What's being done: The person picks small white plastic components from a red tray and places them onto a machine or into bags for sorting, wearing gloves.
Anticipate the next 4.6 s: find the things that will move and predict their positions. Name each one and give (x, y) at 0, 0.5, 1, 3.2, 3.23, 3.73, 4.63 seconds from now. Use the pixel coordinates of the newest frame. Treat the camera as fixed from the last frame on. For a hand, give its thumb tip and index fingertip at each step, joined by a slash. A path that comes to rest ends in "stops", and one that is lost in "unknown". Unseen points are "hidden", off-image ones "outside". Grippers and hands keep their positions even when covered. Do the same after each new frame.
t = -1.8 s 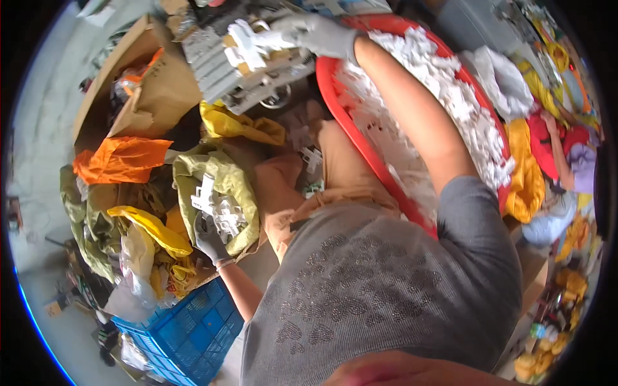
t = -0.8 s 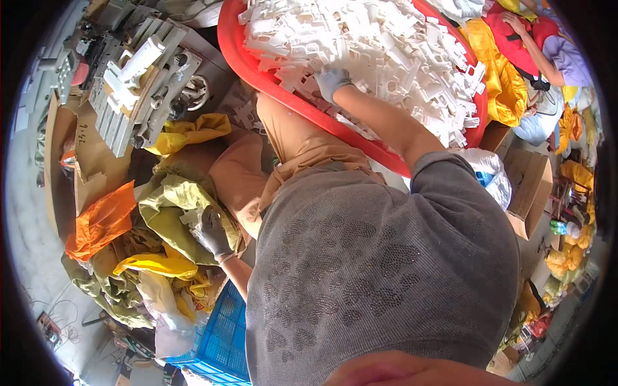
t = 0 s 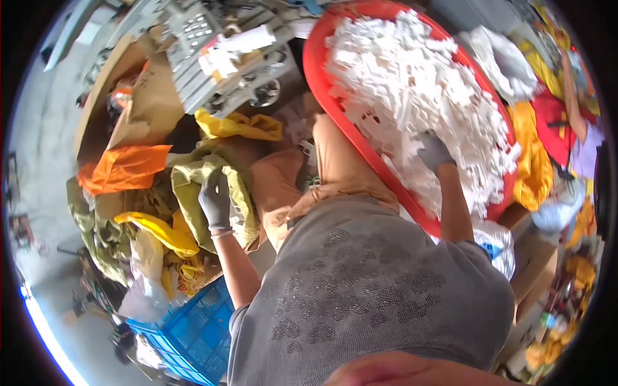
white plastic toy gun shell: (232, 50) (232, 50) (167, 93) hidden hidden hidden hidden
white plastic toy gun shell: (409, 141) (382, 94) (243, 35) (230, 46) (230, 46) (230, 46) (172, 178)
white plastic toy gun shell: hidden hidden hidden hidden hidden (386, 105) (245, 40)
left hand: (222, 177)/(220, 169) (214, 72)/(207, 56) (174, 124)/(165, 116) (237, 212)/(235, 207) (236, 211)/(234, 205) (199, 104)/(190, 92) (182, 200)/(177, 196)
right hand: (421, 151)/(416, 138) (404, 104)/(399, 91) (281, 35)/(272, 19) (388, 128)/(382, 110) (389, 130)/(382, 112) (395, 127)/(393, 109) (270, 41)/(245, 39)

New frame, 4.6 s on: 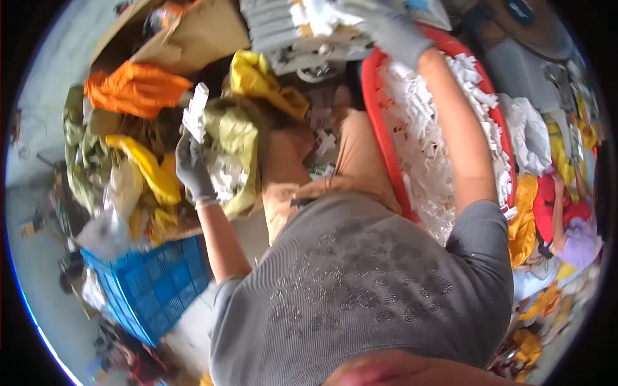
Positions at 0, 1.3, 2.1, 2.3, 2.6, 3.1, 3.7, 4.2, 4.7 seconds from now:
white plastic toy gun shell: (323, 14) (309, 19) (309, 0) (249, 38) (204, 123) hidden hidden hidden hidden
white plastic toy gun shell: hidden (436, 127) (424, 53) (359, 10) (323, 13) (328, 13) stops
white plastic toy gun shell: hidden hidden hidden hidden hidden hidden hidden (421, 140) (432, 111)
left hand: (195, 140)/(190, 134) (236, 140)/(237, 134) (281, 18)/(279, 5) (236, 66)/(228, 51) (202, 147)/(196, 141) (232, 158)/(230, 154) (245, 154)/(244, 146) (249, 85)/(248, 74) (296, 25)/(293, 8)
right hand: (361, 25)/(339, 12) (438, 139)/(440, 124) (437, 85)/(436, 68) (387, 40)/(386, 19) (353, 25)/(344, 7) (448, 145)/(451, 140) (419, 143)/(420, 129) (430, 148)/(435, 143) (448, 129)/(448, 119)

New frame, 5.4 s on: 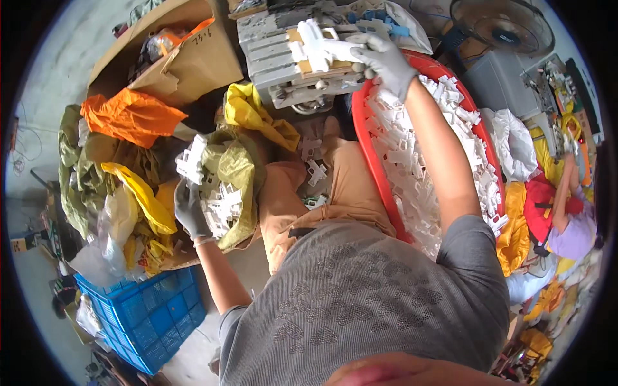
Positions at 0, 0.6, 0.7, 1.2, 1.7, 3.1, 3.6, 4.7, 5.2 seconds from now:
white plastic toy gun shell: (320, 46) (333, 41) (333, 41) (333, 41) (333, 41) (321, 46) (220, 74) hidden hidden
white plastic toy gun shell: hidden hidden hidden hidden hidden (419, 127) (328, 43) (324, 48) (324, 48)
olive green woven sack: (226, 183) (231, 188) (231, 188) (231, 196) (219, 196) (251, 199) stops
left hand: (193, 184)/(185, 179) (212, 229)/(202, 237) (213, 228)/(202, 237) (203, 226)/(201, 223) (171, 238)/(168, 231) (289, 59)/(291, 39) (206, 108)/(201, 98) (219, 190)/(216, 184) (230, 161)/(229, 152)
right hand: (352, 50)/(347, 43) (273, 209)/(250, 198) (264, 225)/(240, 217) (295, 212)/(293, 212) (307, 227)/(297, 221) (437, 137)/(436, 128) (359, 57)/(353, 43) (385, 166)/(385, 156) (413, 168)/(415, 152)

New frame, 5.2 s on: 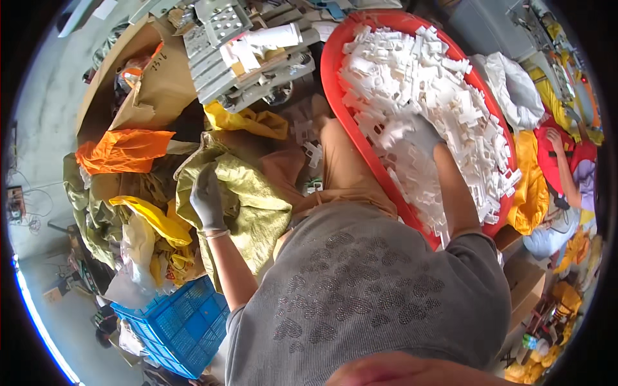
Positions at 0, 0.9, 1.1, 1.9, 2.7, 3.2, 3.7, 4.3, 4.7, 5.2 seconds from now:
white plastic toy gun shell: (255, 45) (202, 37) (176, 110) hidden hidden hidden hidden hidden hidden hidden
white plastic toy gun shell: (398, 130) (295, 18) (253, 40) (253, 42) (253, 42) (253, 42) (253, 42) (188, 131) (213, 193) hidden
white plastic toy gun shell: hidden hidden hidden hidden hidden hidden (394, 104) (251, 43) stops
left hand: (211, 174)/(209, 166) (190, 73)/(188, 63) (177, 139)/(175, 130) (212, 218)/(207, 213) (229, 194)/(228, 187) (226, 176)/(224, 168) (230, 66)/(224, 48) (188, 161)/(181, 150) (210, 214)/(207, 210) (211, 220)/(205, 214)
right hand: (405, 134)/(405, 116) (342, 23)/(333, 14) (287, 41)/(276, 30) (379, 136)/(378, 134) (403, 128)/(409, 120) (398, 158)/(401, 136) (405, 122)/(405, 102) (283, 44)/(261, 33) (361, 67)/(357, 55) (396, 111)/(404, 102)

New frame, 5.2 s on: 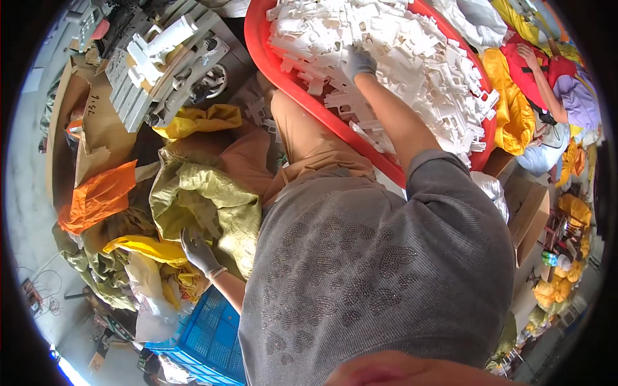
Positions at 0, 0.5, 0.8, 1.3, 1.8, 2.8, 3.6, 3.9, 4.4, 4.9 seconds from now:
white plastic toy gun shell: (155, 50) (155, 50) (155, 50) (155, 50) (105, 82) hidden hidden hidden hidden hidden
white plastic toy gun shell: hidden hidden (350, 73) (341, 44) (189, 11) (151, 59) (151, 59) (151, 59) (142, 52) (159, 206)
white plastic toy gun shell: hidden hidden hidden hidden hidden hidden (357, 78) (346, 55) (283, 7) (153, 50)
left hand: (193, 232)/(185, 229) (193, 219)/(189, 213) (162, 191)/(158, 183) (143, 75)/(136, 63) (111, 114)/(101, 109) (192, 237)/(185, 238) (166, 196)/(161, 190) (133, 116)/(120, 105) (133, 89)/(126, 77) (172, 225)/(163, 221)
right hand: (342, 61)/(348, 48) (336, 73)/(336, 64) (366, 70)/(361, 64) (364, 59)/(352, 50) (234, 14)/outside (333, 45)/(332, 38) (368, 92)/(362, 77) (365, 72)/(363, 56) (319, 21)/(308, 7) (182, 37)/(166, 32)

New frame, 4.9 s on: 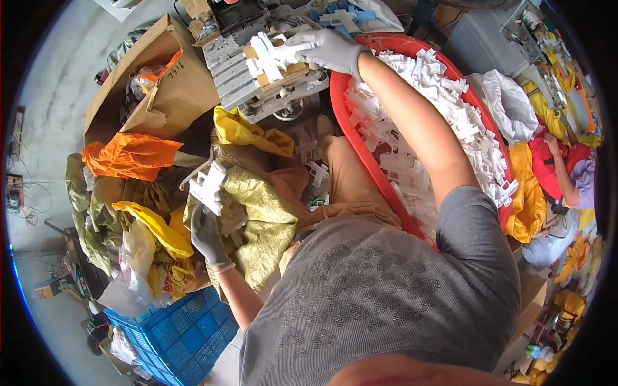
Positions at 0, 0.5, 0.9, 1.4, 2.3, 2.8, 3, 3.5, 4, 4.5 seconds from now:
white plastic toy gun shell: (274, 54) (275, 55) (275, 55) (275, 55) (275, 55) (228, 100) (210, 167) (231, 218) hidden hidden
white plastic toy gun shell: hidden hidden hidden hidden (400, 128) (307, 45) (275, 54) stops
left hand: (208, 210)/(200, 203) (214, 232)/(209, 228) (234, 224)/(231, 218) (240, 220)/(237, 215) (248, 81)/(242, 61) (217, 131)/(205, 119) (207, 193)/(196, 183) (215, 228)/(209, 222) (241, 219)/(240, 211) (235, 198)/(235, 191)
right hand: (298, 57)/(285, 45) (367, 106)/(365, 101) (371, 109)/(364, 101) (379, 125)/(374, 121) (413, 141)/(413, 125) (341, 58)/(332, 44) (301, 56)/(290, 43) (394, 83)/(394, 78) (373, 102)/(365, 90) (401, 161)/(401, 146)

